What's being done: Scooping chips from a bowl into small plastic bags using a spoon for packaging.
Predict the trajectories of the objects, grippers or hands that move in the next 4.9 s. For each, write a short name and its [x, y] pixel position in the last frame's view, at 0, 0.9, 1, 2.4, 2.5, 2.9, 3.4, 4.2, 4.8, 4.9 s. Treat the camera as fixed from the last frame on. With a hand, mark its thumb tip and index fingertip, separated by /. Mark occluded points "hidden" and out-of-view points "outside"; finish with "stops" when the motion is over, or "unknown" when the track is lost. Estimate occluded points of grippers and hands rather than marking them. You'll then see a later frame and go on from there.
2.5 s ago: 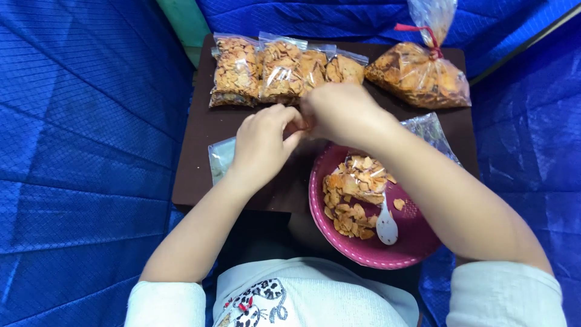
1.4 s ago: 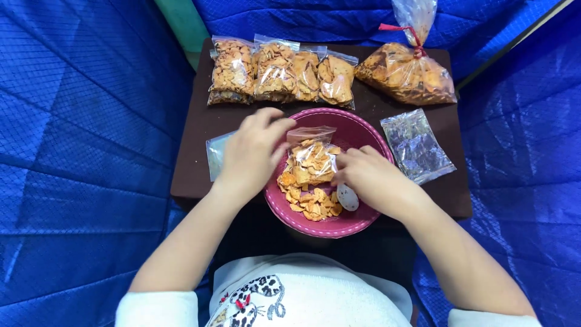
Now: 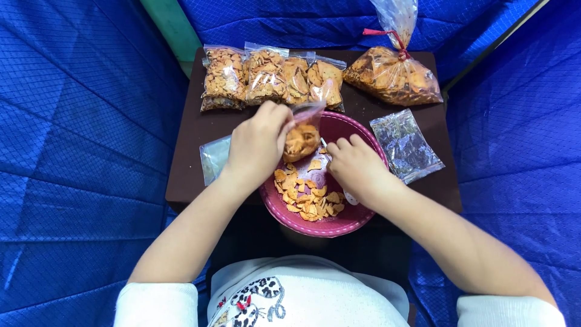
small zip bag partly filled with chips: [301, 135] [303, 131] [306, 125] [313, 126] [313, 125] [313, 129] [310, 128] [300, 130] stops
white plastic spoon: [338, 172] [355, 147] [348, 149] [310, 172] [330, 161] [350, 179] [334, 189] [313, 163] [300, 205] [295, 202]
left hand: [293, 125]/[289, 125] [290, 122]/[291, 122] [292, 118]/[293, 118] [301, 118]/[299, 116] [303, 119]/[302, 118] [309, 129]/[306, 124] [299, 121]/[302, 120] [291, 120]/[293, 115] [291, 120]/[293, 118] [290, 116]/[291, 114]
right hand: [330, 171]/[340, 165] [372, 159]/[370, 163] [362, 154]/[360, 159] [323, 167]/[323, 161] [345, 151]/[344, 152] [367, 163]/[370, 169] [352, 166]/[358, 174] [332, 156]/[333, 154] [314, 182]/[312, 179] [312, 176]/[311, 172]

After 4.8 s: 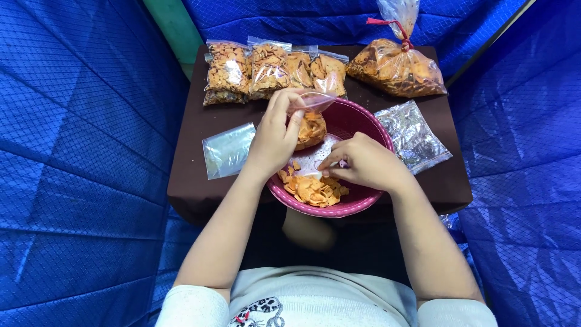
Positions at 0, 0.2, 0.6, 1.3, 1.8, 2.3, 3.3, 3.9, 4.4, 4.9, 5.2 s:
small zip bag partly filled with chips: [310, 123] [309, 122] [309, 122] [311, 124] [311, 124] [309, 125] [306, 110] [302, 102] [306, 110] stops
white plastic spoon: [322, 174] [318, 169] [318, 159] [340, 74] [339, 94] [323, 104] [390, 73] [338, 135] [316, 160] [318, 172] [317, 168]
left hand: [301, 109]/[303, 107] [300, 105]/[300, 103] [300, 106]/[306, 106] [303, 102]/[308, 103] [306, 104]/[305, 103] [309, 106]/[309, 103] [322, 138]/[321, 110] [328, 127]/[315, 107] [325, 133]/[315, 110] [329, 143]/[319, 105] [330, 139]/[316, 94]
right hand: [323, 173]/[321, 171] [322, 167]/[320, 164] [324, 160]/[320, 155] [348, 78]/[344, 69] [346, 96]/[343, 91] [325, 125]/[327, 101] [400, 74]/[402, 70] [342, 136]/[339, 137] [330, 160]/[319, 161] [327, 169]/[324, 167] [323, 165]/[322, 161]

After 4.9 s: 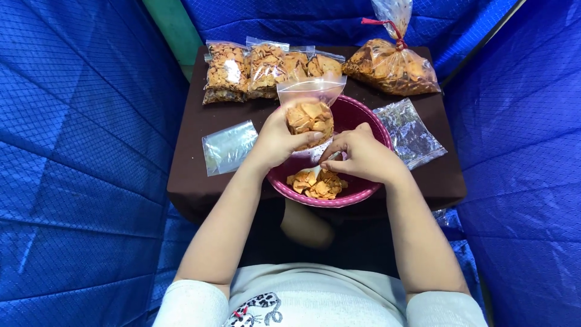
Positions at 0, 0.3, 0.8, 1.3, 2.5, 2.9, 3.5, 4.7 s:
small zip bag partly filled with chips: [310, 112] [307, 109] [309, 114] [309, 130] stops
white plastic spoon: [318, 169] [317, 165] [317, 169] [317, 164] [310, 158] [347, 137] [328, 86] [315, 110]
left hand: [329, 140]/[319, 103] [329, 136]/[316, 93] [327, 135]/[310, 95] [311, 121]/[290, 76] [289, 113]/[291, 111] [301, 109]/[303, 109] stops
right hand: [327, 167]/[324, 164] [323, 162]/[322, 158] [325, 167]/[325, 164] [325, 162]/[322, 157] [315, 157]/[316, 154] [354, 137]/[352, 132] [335, 89]/[334, 82] [314, 120]/[319, 107]

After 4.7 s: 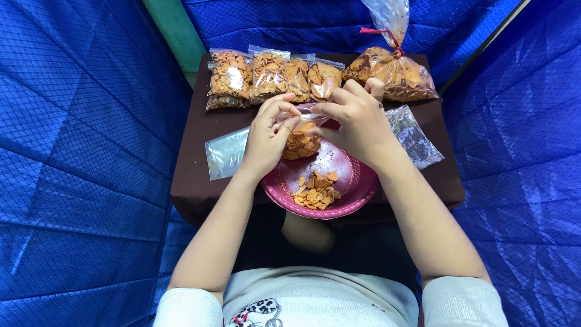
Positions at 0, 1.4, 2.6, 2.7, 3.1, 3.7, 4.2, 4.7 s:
small zip bag partly filled with chips: [301, 136] [288, 110] [283, 109] [284, 108] [285, 109] [284, 108] [286, 108] [290, 114]
white plastic spoon: [311, 116] [327, 129] [324, 134] [321, 135] [322, 141] [323, 135] [310, 170] [307, 170]
left hand: [298, 116]/[299, 114] [315, 129]/[300, 107] [311, 130]/[286, 109] [311, 129]/[286, 108] [311, 130]/[285, 108] [304, 116]/[290, 105] [312, 133]/[289, 110] [315, 137]/[295, 114]
right hand: [311, 127]/[316, 113] [343, 132]/[339, 131] [341, 143]/[335, 140] [339, 145]/[329, 146] [334, 147]/[332, 143] [337, 144]/[330, 141] [319, 171]/[317, 167] [319, 171]/[314, 169]

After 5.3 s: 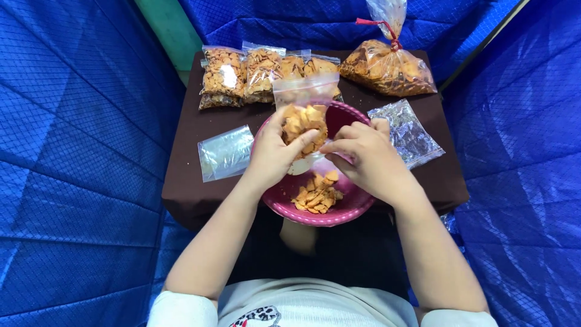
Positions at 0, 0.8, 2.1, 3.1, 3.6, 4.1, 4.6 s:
small zip bag partly filled with chips: [305, 117] [297, 112] [301, 140] [315, 162] stops
white plastic spoon: [313, 158] [324, 183] [378, 135] [360, 118] [339, 128] [343, 133] [330, 128]
left hand: [318, 135]/[302, 109] [315, 147]/[305, 117] [309, 173]/[305, 109] [316, 191]/[319, 133] [320, 187]/[325, 156] [321, 187]/[325, 156] [326, 182]/[330, 149]
right hand: [328, 159]/[328, 155] [332, 184]/[331, 183] [383, 133]/[391, 131] [361, 120]/[370, 118] [354, 131]/[338, 122] [366, 131]/[351, 129] [352, 124]/[337, 125]

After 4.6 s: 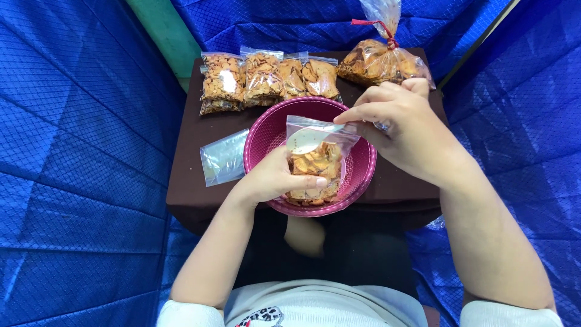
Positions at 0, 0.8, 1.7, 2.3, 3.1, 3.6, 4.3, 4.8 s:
small zip bag partly filled with chips: [316, 162] [274, 123] [290, 117] [289, 120] [299, 132] [304, 160] stops
white plastic spoon: [329, 131] [365, 109] [349, 170] [306, 193] [316, 181] [377, 100] [349, 115] [350, 112]
left hand: [327, 185]/[330, 152] [288, 146]/[285, 129] [302, 143]/[295, 111] [300, 137]/[294, 115] [308, 163]/[301, 105] [308, 183]/[303, 120] [308, 185]/[292, 110] [309, 182]/[293, 108]
right hand: [350, 126]/[335, 127] [391, 116]/[376, 103] [361, 158]/[362, 163] [320, 193]/[314, 192] [327, 183]/[323, 178] [394, 100]/[392, 97] [364, 115]/[360, 113] [364, 114]/[362, 110]

